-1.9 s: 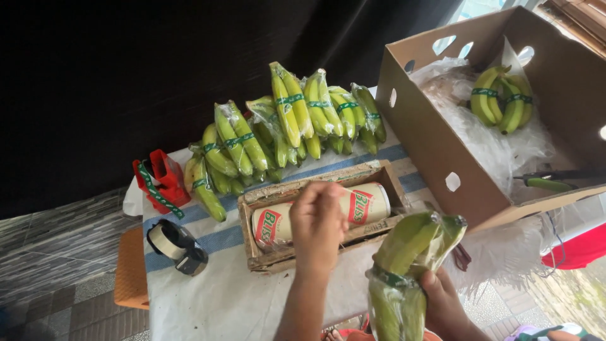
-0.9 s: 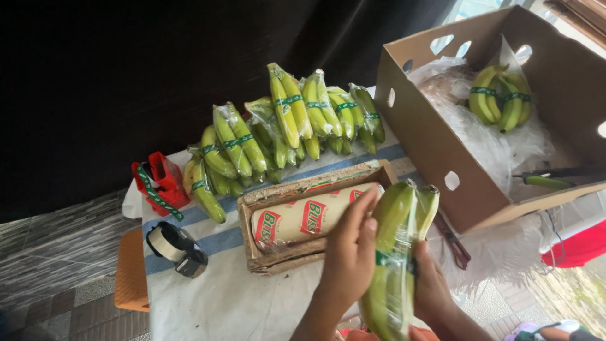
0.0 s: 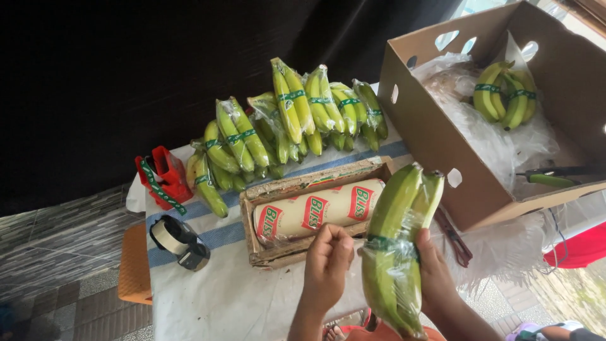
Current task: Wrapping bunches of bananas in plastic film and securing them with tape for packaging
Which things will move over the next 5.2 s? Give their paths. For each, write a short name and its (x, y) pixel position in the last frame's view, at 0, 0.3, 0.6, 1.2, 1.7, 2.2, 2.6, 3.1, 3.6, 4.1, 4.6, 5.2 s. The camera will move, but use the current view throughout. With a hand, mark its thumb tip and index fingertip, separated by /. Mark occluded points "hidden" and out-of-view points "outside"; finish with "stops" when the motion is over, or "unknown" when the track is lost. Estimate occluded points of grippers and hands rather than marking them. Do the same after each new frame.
plastic-wrapped pair of green bananas: (398, 248) (399, 249) (402, 256) (422, 305) (361, 244) (321, 259) (246, 328) outside outside (234, 335) (232, 324) (209, 316)
left hand: (348, 238)/(349, 248) (359, 234)/(359, 239) (361, 246)/(368, 246) (375, 280)/(389, 237) (328, 234)/(323, 208) (326, 263)/(300, 223) (244, 319)/(239, 272) outside/(197, 335) outside/(195, 317) (224, 311)/(232, 292) (229, 306)/(222, 297) (217, 251)/(207, 245)
right hand: (425, 227)/(392, 238) (424, 228)/(393, 237) (426, 234)/(390, 250) (411, 298)/(395, 307) (438, 218)/(392, 218) (386, 234)/(361, 230) (334, 274)/(324, 246) (223, 313)/(233, 279) (249, 328)/(255, 287) (301, 319)/(297, 280) (288, 324)/(275, 292) (201, 237)/(209, 239)

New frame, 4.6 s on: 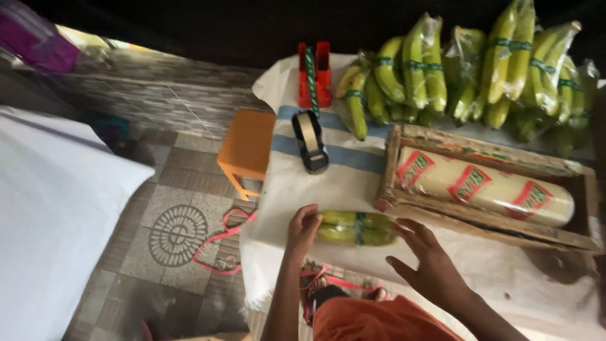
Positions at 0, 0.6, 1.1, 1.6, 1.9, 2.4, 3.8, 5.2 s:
plastic-wrapped pair of green bananas: (357, 228) (342, 212) stops
strip of clear tape: hidden hidden (318, 168) (320, 170) (320, 164) (330, 177) (323, 233) (317, 235)
left hand: (322, 214)/(316, 203) (327, 163)/(320, 153) (319, 157)/(312, 154) (323, 152)/(325, 156) (325, 150)/(324, 154) (326, 161)/(327, 161) (329, 206)/(331, 211) (324, 214)/(323, 216)
right hand: (388, 258)/(389, 225) (320, 144)/(323, 149) (328, 183)/(328, 186) (323, 181)/(323, 189) (325, 177)/(323, 182) (342, 193)/(338, 200) (321, 246)/(311, 249) (311, 247)/(302, 253)

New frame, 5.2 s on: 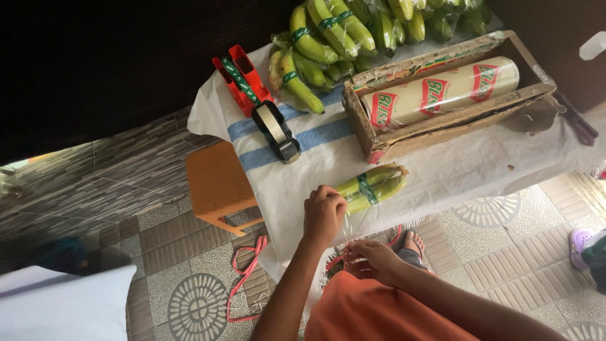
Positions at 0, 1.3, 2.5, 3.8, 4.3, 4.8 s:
plastic-wrapped pair of green bananas: (368, 189) (373, 186) (436, 180) (450, 193) (455, 181) (464, 139)
strip of clear tape: (347, 227) (350, 229) (399, 175) hidden (430, 122) (435, 102)
left hand: (342, 205)/(342, 207) (377, 209)/(351, 176) (388, 157)/(381, 153) (471, 198)/(447, 170) (481, 176)/(441, 145) (463, 108)/(432, 95)
right hand: (349, 242)/(346, 252) (357, 243)/(354, 252) (418, 186)/(413, 188) (412, 118)/(429, 117) (495, 21)/outside (468, 141)/(444, 135)

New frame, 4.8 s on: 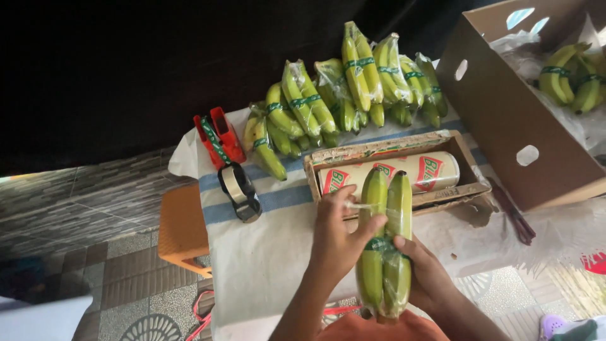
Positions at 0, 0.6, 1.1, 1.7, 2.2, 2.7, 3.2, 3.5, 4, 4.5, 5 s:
plastic-wrapped pair of green bananas: (384, 243) (382, 251) (394, 251) (391, 252) (391, 251) (391, 254) (392, 267) (390, 272) (392, 276) (405, 271) (400, 268)
strip of clear tape: (360, 206) (322, 194) (309, 178) (306, 194) (345, 204) (355, 223) hidden hidden hidden hidden hidden
left hand: (380, 217)/(360, 197) (321, 195)/(326, 193) (315, 193)/(320, 194) (339, 213)/(333, 212) (344, 219)/(359, 217) (351, 230)/(359, 241) (370, 232)/(353, 243) (373, 234)/(344, 248) (372, 239)/(341, 238) (337, 238)/(339, 236) (327, 215)/(338, 207)
right hand: (396, 241)/(380, 228) (389, 246)/(374, 232) (403, 248)/(389, 235) (397, 248)/(382, 236) (398, 247)/(384, 233) (397, 250)/(386, 236) (397, 263)/(386, 245) (394, 269)/(382, 246) (399, 274)/(382, 254) (415, 268)/(377, 268) (408, 263)/(380, 254)

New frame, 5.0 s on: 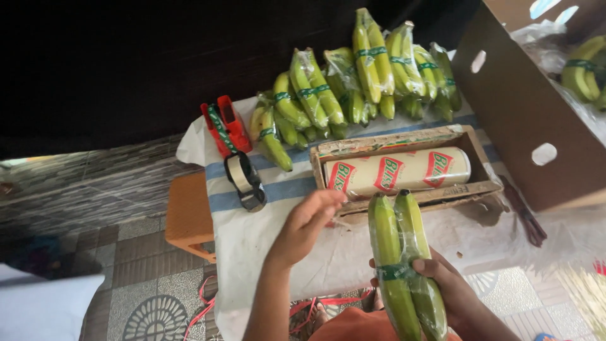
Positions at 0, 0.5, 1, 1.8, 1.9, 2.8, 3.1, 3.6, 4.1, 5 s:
plastic-wrapped pair of green bananas: (404, 268) (437, 260) (503, 239) (534, 225) (539, 223) outside outside outside outside (416, 253)
left hand: (331, 211)/(343, 202) (352, 232)/(352, 239) (360, 222)/(352, 234) (371, 214)/(380, 221) (370, 212)/(382, 215) (388, 200)/(389, 202) (418, 203)/(417, 201) (401, 195)/(416, 205) (400, 195)/(409, 210) (365, 244)/(366, 238)
right hand: (413, 263)/(384, 251) (424, 255)/(392, 241) (446, 249)/(411, 240) (455, 242)/(420, 235) (455, 241)/(420, 235) (471, 248)/(427, 234) (468, 250)/(426, 240) (459, 248)/(429, 232) (444, 249)/(421, 231) (386, 234)/(363, 254)

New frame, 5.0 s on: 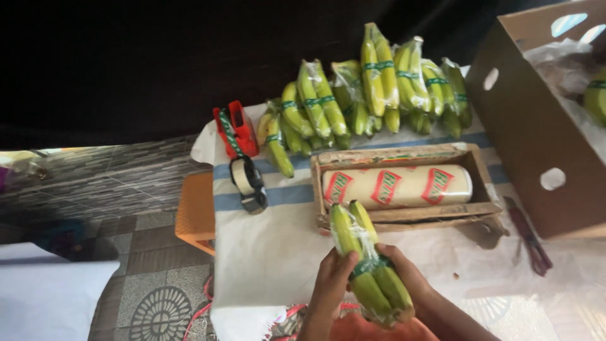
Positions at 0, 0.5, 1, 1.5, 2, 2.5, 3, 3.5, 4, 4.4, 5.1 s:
plastic-wrapped pair of green bananas: (367, 263) (199, 277) (229, 258) (230, 253) (224, 254) stops
left hand: (357, 253)/(360, 248) (296, 264)/(287, 250) (288, 250)/(283, 243) (298, 248)/(291, 246) (268, 209)/(257, 199) (266, 208)/(260, 204) (266, 206)/(259, 202) (254, 199)/(269, 201) (268, 203)/(270, 206) (258, 226)/(259, 223) (273, 233)/(274, 233)
right hand: (380, 246)/(357, 264) (316, 248)/(301, 261) (299, 239)/(301, 244) (291, 230)/(296, 229) (259, 196)/(266, 197) (265, 208)/(266, 216) (280, 247)/(279, 256) (276, 246)/(275, 253) (278, 240)/(279, 250) (291, 232)/(289, 231) (283, 223)/(295, 227)

